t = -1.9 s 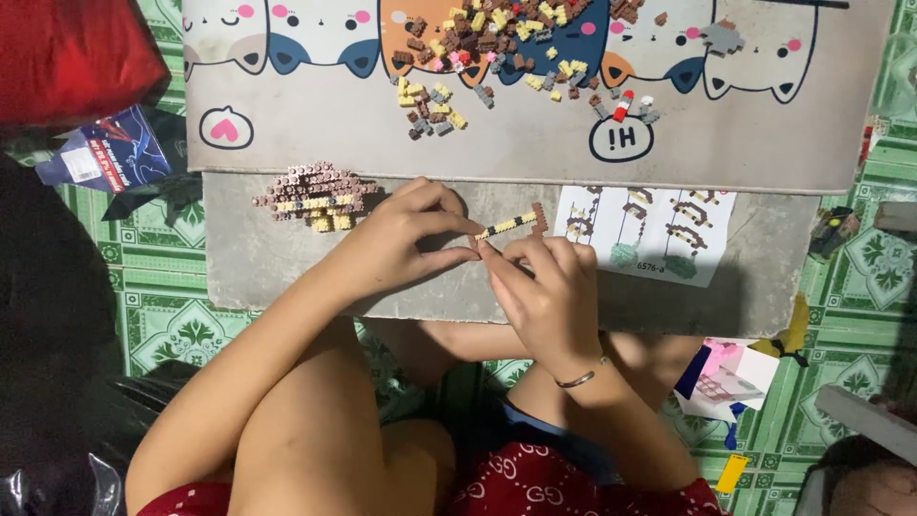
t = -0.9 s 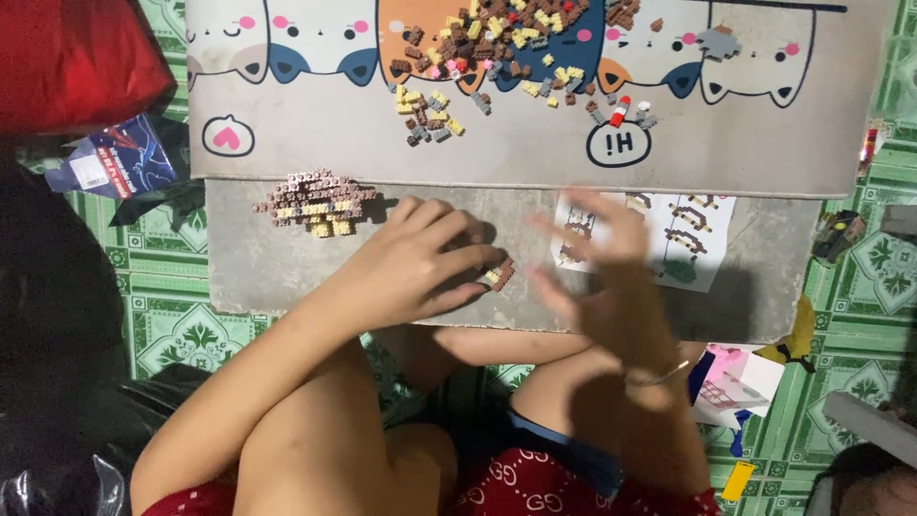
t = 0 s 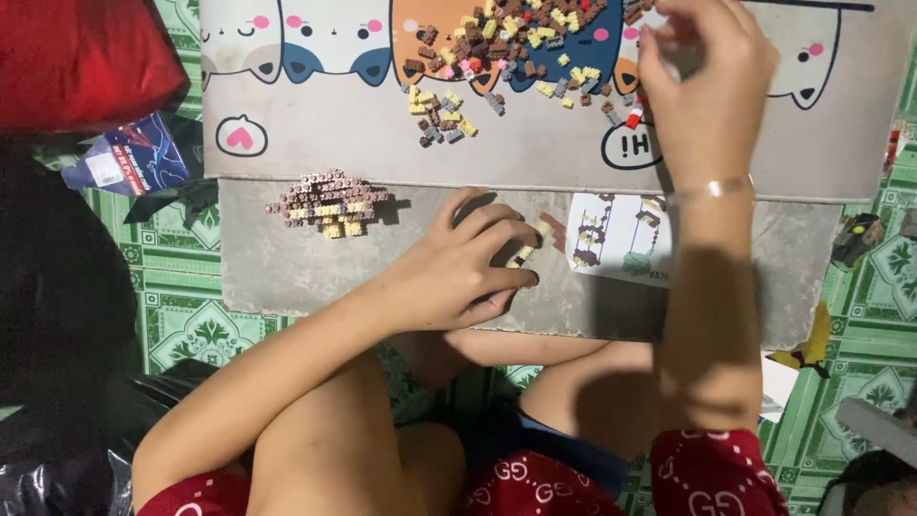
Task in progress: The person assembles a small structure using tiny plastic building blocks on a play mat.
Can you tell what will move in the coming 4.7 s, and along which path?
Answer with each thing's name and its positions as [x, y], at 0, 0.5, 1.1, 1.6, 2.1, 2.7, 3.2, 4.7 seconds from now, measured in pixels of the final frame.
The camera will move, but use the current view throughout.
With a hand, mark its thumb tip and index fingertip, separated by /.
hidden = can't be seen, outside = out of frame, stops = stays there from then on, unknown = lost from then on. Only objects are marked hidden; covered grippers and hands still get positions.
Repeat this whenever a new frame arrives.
brown and yellow block frame assembly: [532, 245] [532, 238] [527, 240] [529, 239] [530, 239] [503, 249] [514, 259] [510, 276]
left hand: [504, 293]/[524, 278] [503, 273]/[501, 263] [501, 271]/[494, 259] [501, 273]/[496, 260] [503, 273]/[494, 260] [496, 295]/[497, 272] [488, 263]/[502, 235] [476, 294]/[494, 249]
right hand: [648, 43]/[657, 16] [541, 301]/[532, 274] [527, 286]/[520, 263] [523, 279]/[507, 261] [523, 277]/[512, 261] [506, 300]/[516, 265] [498, 298]/[548, 240] [446, 143]/[437, 118]

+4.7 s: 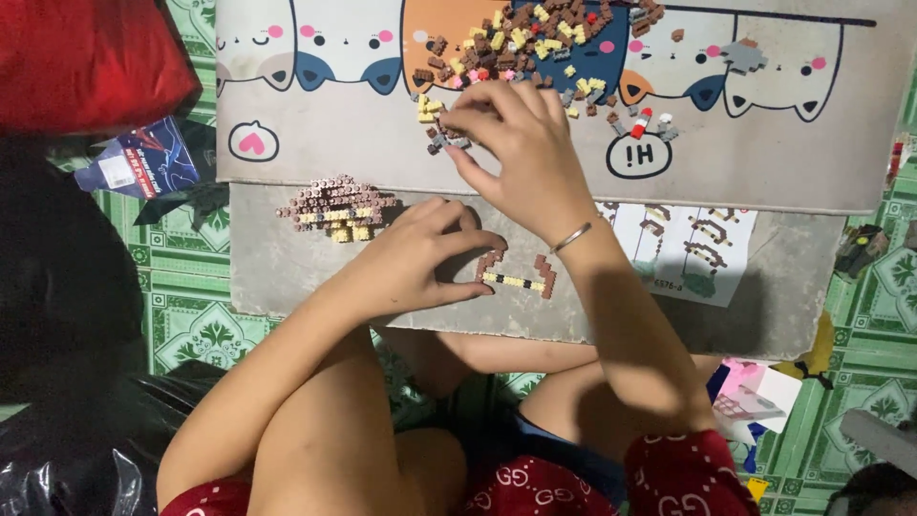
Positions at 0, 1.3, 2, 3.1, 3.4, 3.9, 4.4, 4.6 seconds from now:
brown and yellow block frame assembly: [516, 277] [516, 274] [512, 273] [516, 273] [515, 273] [513, 273] [499, 269] [518, 274]
right hand: [456, 147]/[448, 123] [475, 138]/[472, 140] [529, 250]/[524, 249] [526, 252]/[522, 260] [527, 252]/[523, 260] [527, 250]/[521, 262] [517, 248]/[518, 259] [515, 193]/[517, 184]

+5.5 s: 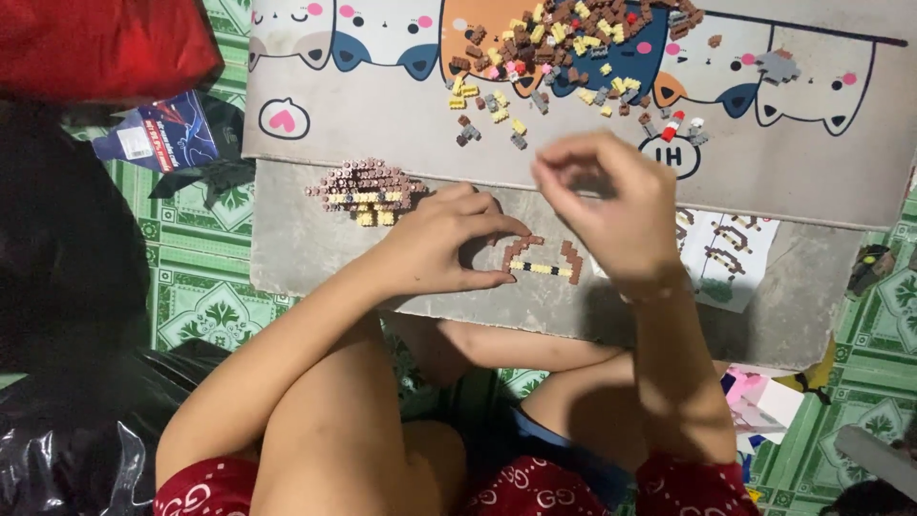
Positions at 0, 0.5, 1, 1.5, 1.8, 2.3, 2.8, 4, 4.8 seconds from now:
brown and yellow block frame assembly: [542, 262] [541, 261] [538, 260] [542, 262] [547, 261] [548, 261] [547, 260] [549, 254] [546, 240]
left hand: [507, 282]/[520, 235] [513, 283]/[521, 235] [512, 282]/[520, 235] [512, 284]/[519, 238] [513, 283]/[522, 236] [512, 283]/[523, 233] [511, 283]/[522, 234] [535, 269]/[537, 229] [532, 256]/[535, 217]
right hand: [536, 172]/[540, 152] [555, 247]/[554, 239] [555, 248]/[553, 248] [576, 253]/[563, 244] [631, 289]/[614, 283] [638, 303]/[610, 288] [626, 302]/[603, 294] [596, 303]/[602, 325] [600, 300]/[606, 327]

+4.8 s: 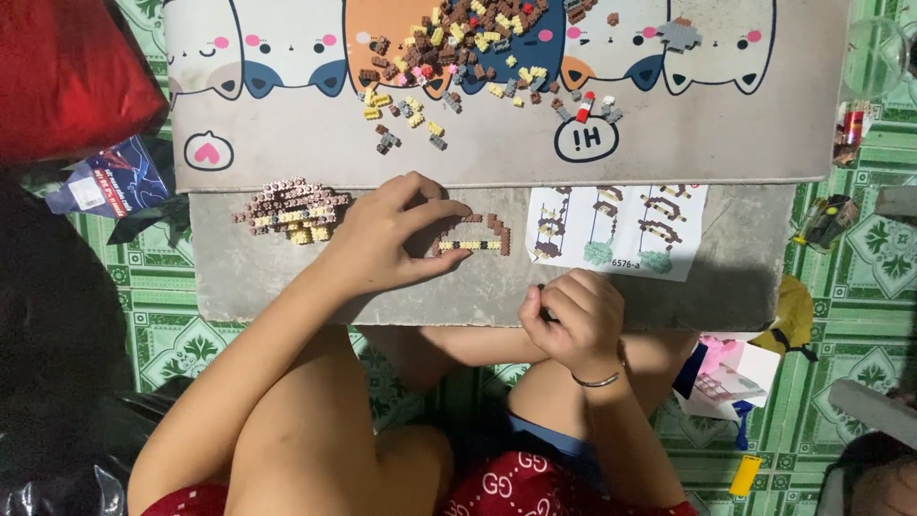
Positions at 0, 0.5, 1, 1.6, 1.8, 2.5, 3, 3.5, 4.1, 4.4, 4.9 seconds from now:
brown and yellow block frame assembly: [474, 236] [474, 237] [473, 237] [468, 235] [466, 236] [467, 243] [472, 249] [467, 256] [467, 256] [464, 256] [459, 259]
left hand: [463, 254]/[460, 215] [463, 253]/[460, 216] [462, 252]/[458, 215] [454, 249]/[460, 211] [453, 250]/[460, 213] [454, 257]/[454, 218] [453, 260]/[466, 233] [452, 250]/[464, 243] stops
right hand: [536, 287]/[548, 314] [538, 284]/[548, 312] [553, 271]/[550, 286] [541, 22]/outside [596, 32]/[565, 18] [558, 87]/[557, 69] [499, 244]/[502, 233] [486, 246]/[486, 237] [485, 246]/[483, 237] [482, 246]/[480, 237] [477, 244]/[471, 237]

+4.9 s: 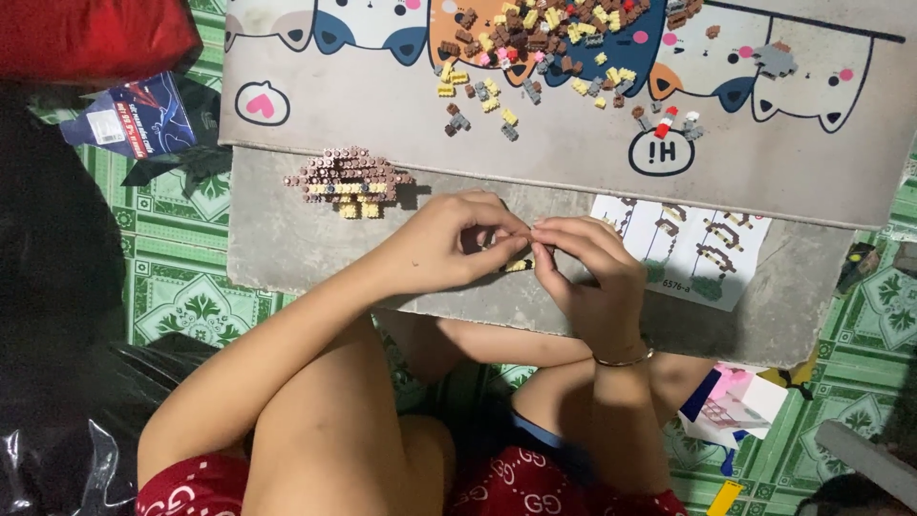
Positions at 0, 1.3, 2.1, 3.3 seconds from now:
brown and yellow block frame assembly: [516, 255] [516, 242] stops
left hand: [513, 251]/[521, 244] [524, 243]/[528, 229] [524, 263]/[531, 197] [512, 253]/[527, 213]
right hand: [535, 242]/[533, 234] [537, 244]/[537, 223] [550, 233]/[562, 206] [583, 89]/[586, 83]

